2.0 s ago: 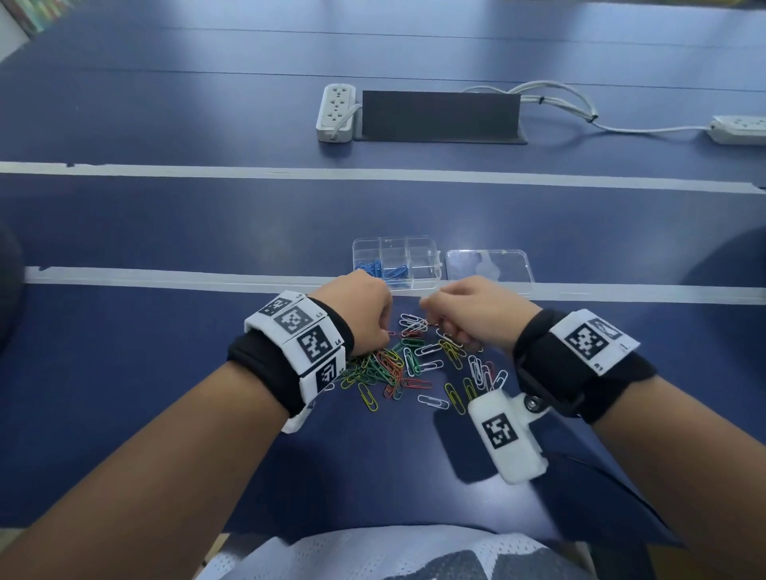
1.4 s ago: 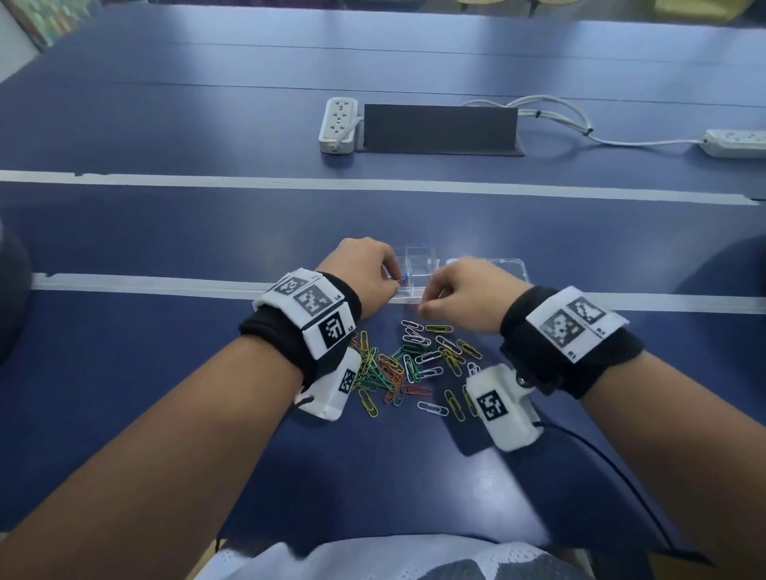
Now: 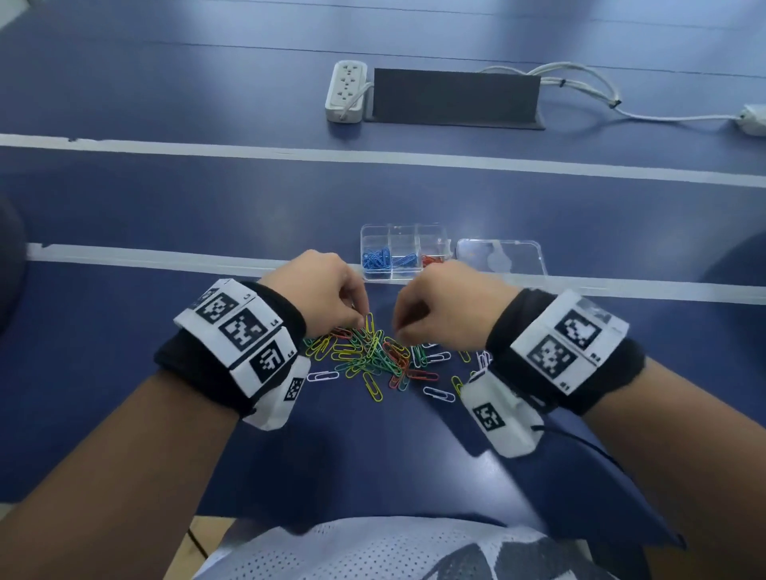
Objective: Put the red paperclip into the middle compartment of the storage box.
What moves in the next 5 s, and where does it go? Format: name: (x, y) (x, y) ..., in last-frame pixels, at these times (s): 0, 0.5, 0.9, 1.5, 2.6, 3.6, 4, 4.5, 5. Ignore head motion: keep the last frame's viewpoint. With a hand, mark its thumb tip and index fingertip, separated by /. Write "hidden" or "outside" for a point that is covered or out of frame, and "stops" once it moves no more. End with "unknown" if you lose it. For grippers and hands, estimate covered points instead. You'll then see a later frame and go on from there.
red paperclip: hidden (358, 322) (358, 322) (358, 322) (375, 314) (385, 308) (382, 318) hidden hidden
left hand: (364, 319)/(365, 315) (339, 320)/(355, 314) (338, 319)/(348, 305) (338, 311)/(351, 311) (376, 336)/(358, 329) (346, 318)/(340, 323) (344, 304)/(338, 311) (369, 303)/(379, 299) (429, 349)/(408, 345)
right hand: (397, 333)/(394, 333) (412, 328)/(407, 335) (406, 326)/(404, 327) (378, 299)/(368, 308) (378, 296)/(370, 302) (384, 304)/(404, 310) (389, 307)/(378, 309) (403, 291)/(421, 292) (450, 309)/(466, 323)

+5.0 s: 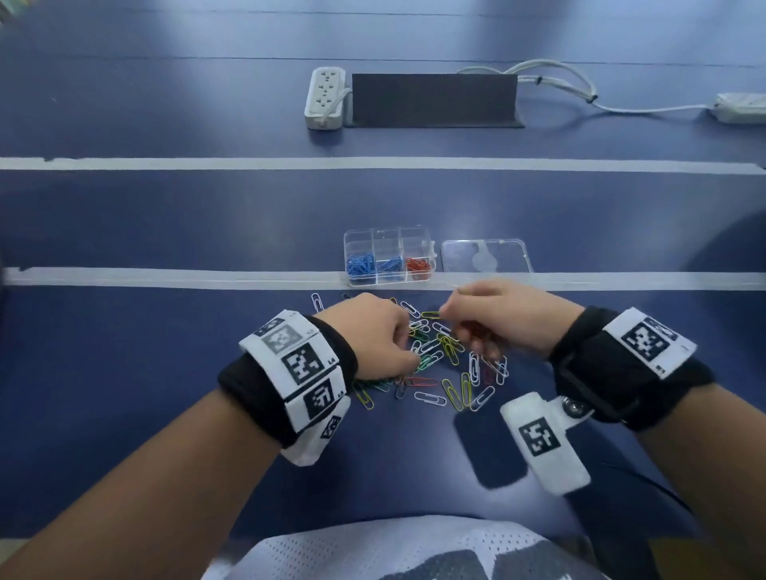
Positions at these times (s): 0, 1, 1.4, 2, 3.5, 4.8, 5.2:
left hand: (418, 353)/(396, 351) (414, 313)/(429, 326) (420, 310)/(422, 326) (398, 244)/(413, 229) (418, 238)/(431, 211) (403, 253)/(423, 220) (399, 254)/(422, 221)
right hand: (436, 312)/(452, 326) (502, 329)/(486, 344) (493, 351)/(505, 343) (474, 346)/(487, 351) (423, 222)/(401, 220) (425, 245)/(411, 243) (422, 245)/(415, 240)

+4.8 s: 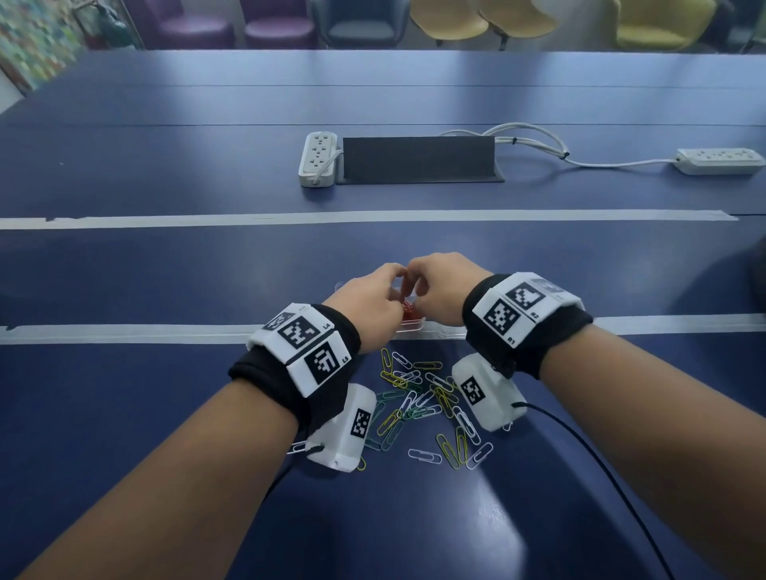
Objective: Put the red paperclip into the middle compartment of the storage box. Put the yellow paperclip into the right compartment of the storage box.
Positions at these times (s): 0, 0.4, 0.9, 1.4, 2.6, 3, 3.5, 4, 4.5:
bunch of yellow paperclips: hidden hidden hidden hidden hidden (440, 392) (442, 391) (483, 370) (459, 363)
left hand: (392, 304)/(411, 271) (389, 305)/(411, 272) (390, 314)/(416, 280) (384, 340)/(397, 344) (379, 362)/(366, 362) (381, 363)/(373, 366) (388, 366)/(387, 370) (382, 372)/(382, 367) (334, 357)/(338, 370)
right hand: (415, 296)/(401, 293) (411, 295)/(404, 291) (419, 291)/(404, 289) (423, 352)/(408, 360) (464, 356)/(435, 363) (439, 392)/(440, 391) (440, 393)/(431, 380) (465, 360)/(457, 365) (349, 354)/(395, 363)

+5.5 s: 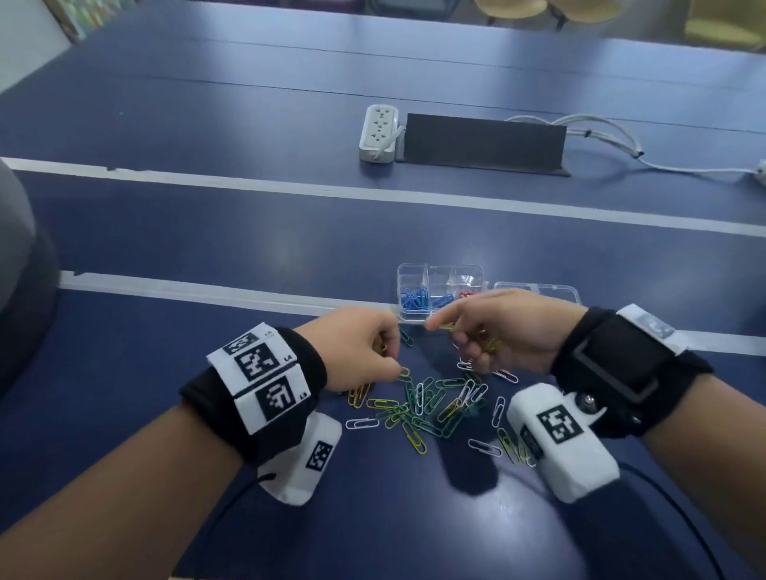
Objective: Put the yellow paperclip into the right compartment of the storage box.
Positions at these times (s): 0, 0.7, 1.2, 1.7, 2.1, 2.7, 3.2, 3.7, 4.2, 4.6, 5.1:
bunch of yellow paperclips: (481, 342) (440, 263) (439, 255) (427, 266) (419, 273) (413, 281) stops
left hand: (395, 363)/(394, 358) (423, 255)/(427, 267) (401, 242)/(421, 232) (402, 241)/(392, 215) (399, 236)/(378, 209) (382, 263)/(389, 241) (400, 275)/(412, 276) (422, 280)/(418, 278) (414, 256)/(415, 261) (362, 289)/(368, 286) (372, 385)/(343, 382)
right hand: (455, 331)/(428, 331) (427, 249)/(424, 252) (431, 241)/(428, 251) (415, 262)/(419, 258) (394, 251)/(408, 241) (399, 243)/(401, 253) (425, 275)/(415, 270) (438, 258)/(403, 264) (449, 255)/(419, 256) (437, 266)/(406, 261) (369, 379)/(376, 375)

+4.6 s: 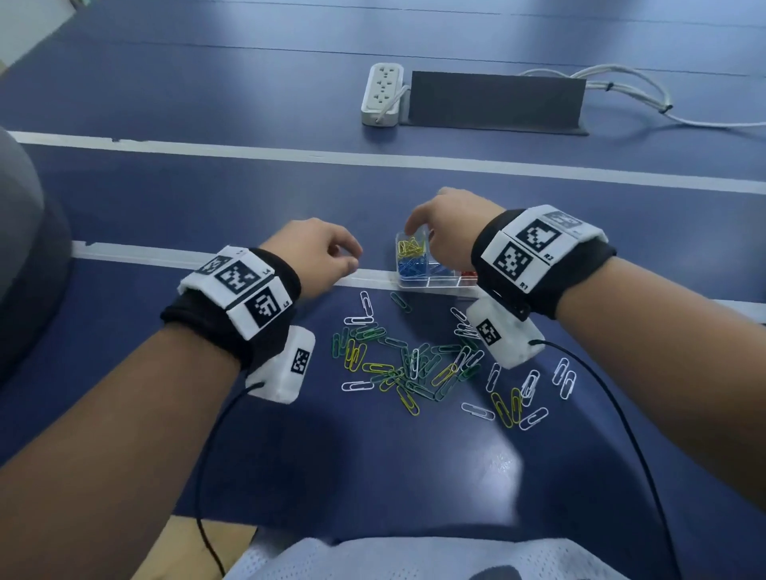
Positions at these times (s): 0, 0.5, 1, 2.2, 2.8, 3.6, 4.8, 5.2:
bunch of yellow paperclips: hidden hidden (379, 352) (376, 339) (415, 341) (467, 343) (520, 364) (536, 377)
bunch of yellow paperclips: hidden hidden (350, 340) hidden hidden (386, 363) (370, 348) (395, 379)
left hand: (358, 256)/(365, 253) (367, 350)/(338, 347) (346, 334)/(344, 340) (348, 322)/(344, 327) (382, 355)/(380, 367) (392, 360)/(384, 353) (384, 362)/(406, 357) (412, 403)/(414, 389)
right hand: (435, 231)/(405, 228) (361, 344)/(370, 340) (382, 346)/(392, 344) (383, 339)/(385, 337) (436, 366)/(456, 366) (473, 352)/(468, 345) (520, 377)/(498, 374) (503, 394)/(510, 382)

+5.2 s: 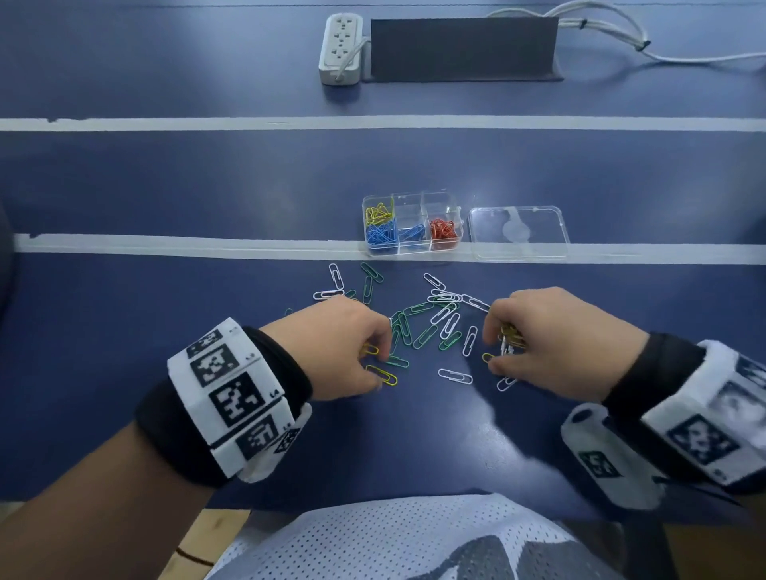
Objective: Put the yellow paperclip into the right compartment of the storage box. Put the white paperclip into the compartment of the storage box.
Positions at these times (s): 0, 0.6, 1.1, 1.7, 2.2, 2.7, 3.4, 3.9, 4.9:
bunch of yellow paperclips: (512, 336) (435, 264) (377, 210) hidden hidden hidden hidden hidden hidden
bunch of yellow paperclips: (371, 350) (390, 360) (363, 282) (387, 209) stops
left hand: (388, 373)/(388, 359) (379, 360)/(371, 365) (369, 297)/(375, 287) (382, 195)/(390, 194) (365, 193)/(393, 166) (365, 199)/(389, 145) (320, 233)/(341, 224) (312, 249)/(339, 236) (339, 262)/(334, 270)
right hand: (479, 356)/(486, 343) (434, 260)/(421, 263) (379, 182)/(368, 185) (419, 163)/(382, 155) (420, 192)/(386, 184) (408, 198)/(387, 187) (412, 209)/(377, 202) (404, 198)/(371, 187) (422, 275)/(423, 273)

